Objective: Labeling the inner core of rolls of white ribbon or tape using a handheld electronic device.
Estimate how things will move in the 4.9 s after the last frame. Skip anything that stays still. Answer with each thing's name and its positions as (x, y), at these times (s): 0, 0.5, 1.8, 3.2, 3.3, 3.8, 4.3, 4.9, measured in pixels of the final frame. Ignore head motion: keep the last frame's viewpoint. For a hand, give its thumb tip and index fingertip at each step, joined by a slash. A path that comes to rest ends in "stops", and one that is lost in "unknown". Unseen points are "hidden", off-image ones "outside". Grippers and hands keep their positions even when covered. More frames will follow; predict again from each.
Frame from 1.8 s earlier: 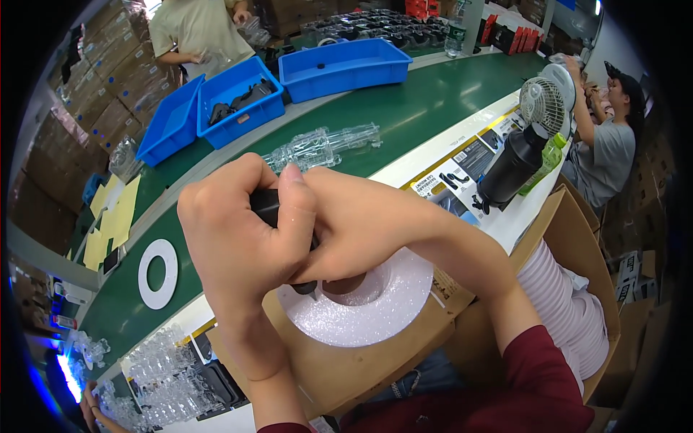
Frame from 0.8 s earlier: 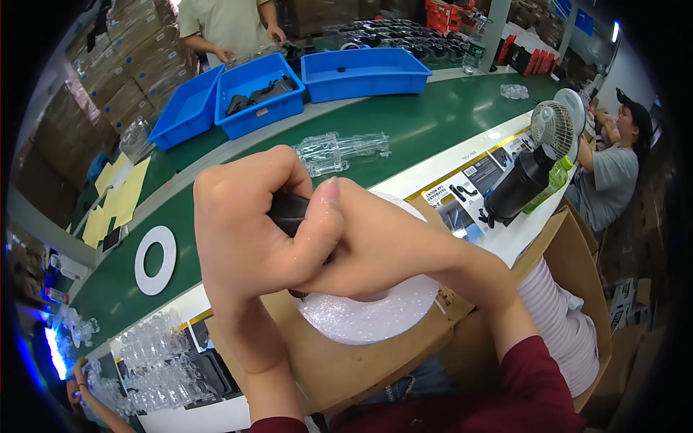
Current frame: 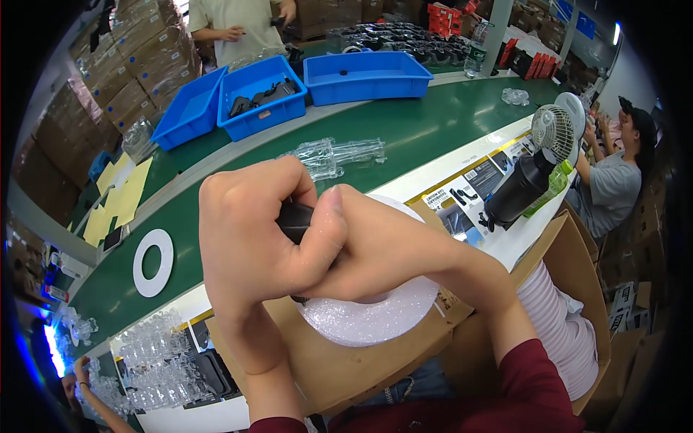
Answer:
black glue bottle: (297, 225) (300, 238) (380, 146) (447, 157) (450, 156) (469, 156) (486, 157) (502, 148)
white glittery ring: (366, 279) (366, 279) (366, 279) (377, 257) (378, 257) (384, 257) (387, 258) (389, 265)
left hand: (330, 203)/(293, 207) (321, 210)/(285, 217) (413, 173)/(352, 81) (374, 213)/(363, 188) (379, 215)/(368, 188) (389, 220)/(381, 185) (407, 222)/(396, 187) (417, 230)/(408, 189)
right hand: (304, 289)/(304, 265) (313, 278)/(317, 263) (360, 201)/(360, 182) (431, 153)/(432, 161) (435, 154)/(435, 161) (453, 154)/(452, 160) (472, 156)/(469, 161) (493, 137)/(484, 149)

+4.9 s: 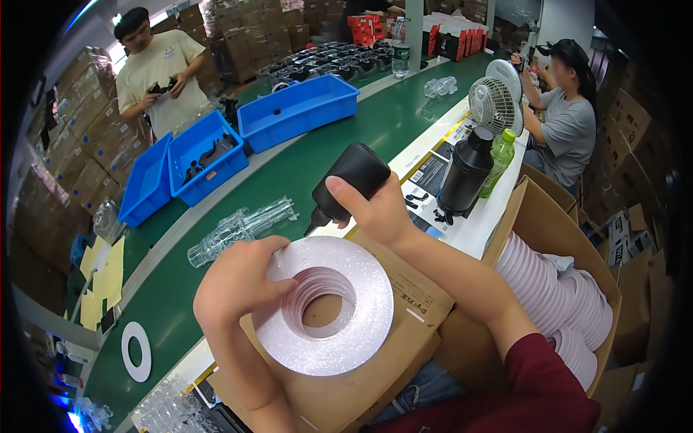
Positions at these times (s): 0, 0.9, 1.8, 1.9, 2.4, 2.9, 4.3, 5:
black glue bottle: (349, 185) (362, 182) (390, 164) (398, 162) (396, 169) (398, 168) (389, 193) (390, 152)
white glittery ring: (322, 303) (330, 298) (334, 299) (334, 299) (335, 299) (337, 299) (332, 305) (142, 245)
left hand: (291, 287)/(283, 250) (306, 279)/(298, 240) (313, 281)/(304, 240) (314, 281)/(305, 240) unknown
right hand: (329, 183)/(334, 192) (343, 184)/(345, 186) (371, 162)/(376, 172) (381, 156)/(385, 164) (378, 169)/(382, 167) (380, 169)/(384, 168) (374, 194)/(370, 184) (401, 123)/(367, 140)

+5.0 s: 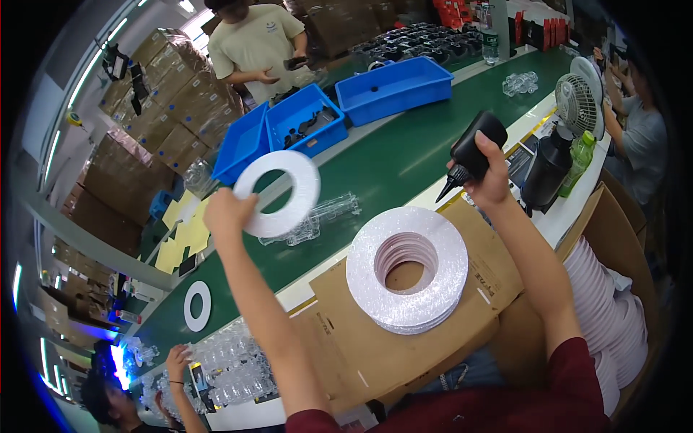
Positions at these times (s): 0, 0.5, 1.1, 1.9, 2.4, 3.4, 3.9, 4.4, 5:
black glue bottle: (475, 149) (506, 149) (500, 167) (469, 208) (465, 210) (461, 216) (465, 217) (469, 213) (465, 217)
white glittery ring: (276, 194) (268, 251) (312, 254) stops
left hand: (254, 201)/(235, 206) (251, 257)/(240, 259) (443, 220)/(423, 199) (429, 228)/(416, 212) (434, 226)/(427, 204) (429, 227)/(417, 211) (441, 225)/(433, 206) (431, 226)/(430, 202) (420, 226)/(411, 203)
right hand: (482, 133)/(463, 140) (505, 135)/(495, 139) (496, 161)/(489, 156) (466, 218)/(455, 203) (462, 221)/(454, 208) (457, 228)/(450, 216) (463, 231)/(461, 223) (464, 225)/(456, 210) (463, 230)/(459, 220)

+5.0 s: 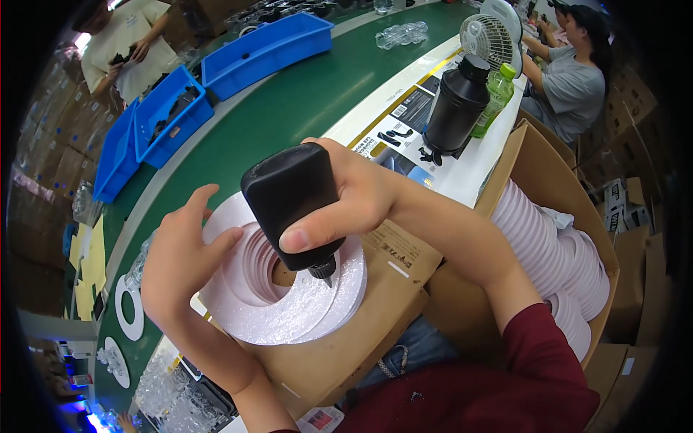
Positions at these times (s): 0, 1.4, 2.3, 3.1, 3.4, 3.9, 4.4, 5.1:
black glue bottle: (296, 210) (304, 185) (294, 170) (268, 197) (271, 193) (278, 188) (288, 162) (292, 162)
white glittery ring: (269, 265) (267, 263) (277, 252) (268, 250) (270, 249) (274, 247) (274, 241) (277, 240)
left hand: (236, 233)/(216, 190) (238, 233)/(219, 197) (229, 242)/(209, 206) (223, 229)/(204, 201) (227, 227)/(207, 199) (230, 225)/(210, 196) (230, 224)/(211, 191) (237, 222)/(219, 186)
right hand: (290, 250)/(284, 219) (294, 223)/(279, 185) (273, 204)/(264, 163) (255, 243)/(249, 207) (256, 235)/(253, 201) (264, 232)/(258, 195) (271, 197)/(257, 155) (279, 202)/(267, 165)

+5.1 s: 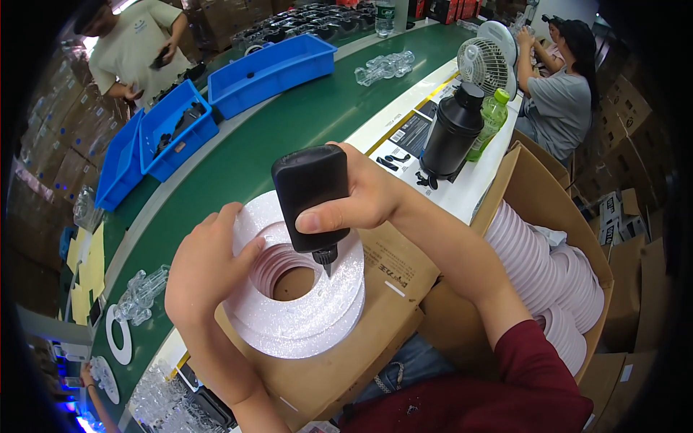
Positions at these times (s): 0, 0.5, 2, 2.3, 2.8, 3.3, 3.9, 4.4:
black glue bottle: (313, 201) (318, 199) (328, 224) (334, 206) (329, 213) (336, 207) (325, 218) (305, 227)
left hand: (256, 245)/(238, 211) (250, 247)/(230, 196) (246, 244)/(228, 198) (243, 250)/(225, 200) (240, 251)/(223, 206) (241, 250)/(225, 206) (245, 266)/(218, 222) (240, 248)/(217, 212)
right hand: (304, 234)/(291, 202) (309, 236)/(292, 198) (327, 263)/(311, 230) (326, 239)/(297, 193) (320, 245)/(299, 208) (323, 239)/(306, 203) (309, 249)/(292, 204) (294, 262)/(285, 232)

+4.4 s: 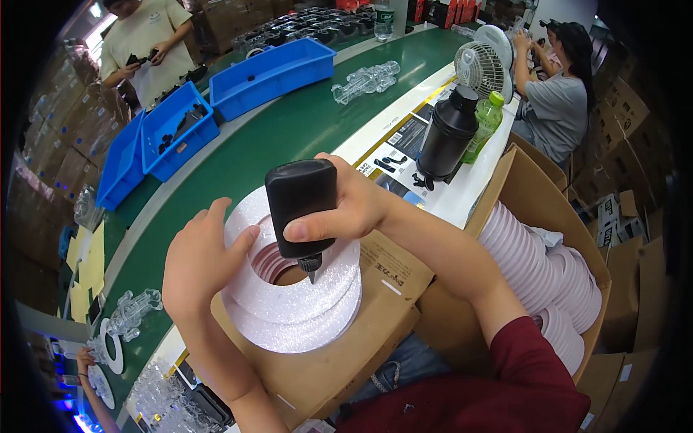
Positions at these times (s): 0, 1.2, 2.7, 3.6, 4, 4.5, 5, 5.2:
black glue bottle: (302, 212) (308, 212) (301, 215) (296, 223) (272, 257) (273, 262) (272, 264) (270, 259)
white glittery ring: (289, 251) (291, 255) (271, 251) (265, 258) (261, 264) (264, 264) (262, 265) (259, 271)
left hand: (245, 237)/(224, 205) (257, 230)/(246, 181) (234, 231)/(213, 188) (227, 237)/(215, 196) (221, 241)/(206, 206) (223, 240)/(210, 208) (224, 244)/(211, 210) (222, 248)/(205, 212)
right hand: (293, 240)/(285, 217) (299, 241)/(293, 218) (293, 247)/(287, 219) (286, 255)/(272, 217) (262, 295)/(250, 261) (262, 295)/(256, 267) (265, 299)/(256, 270) (259, 300)/(244, 261)

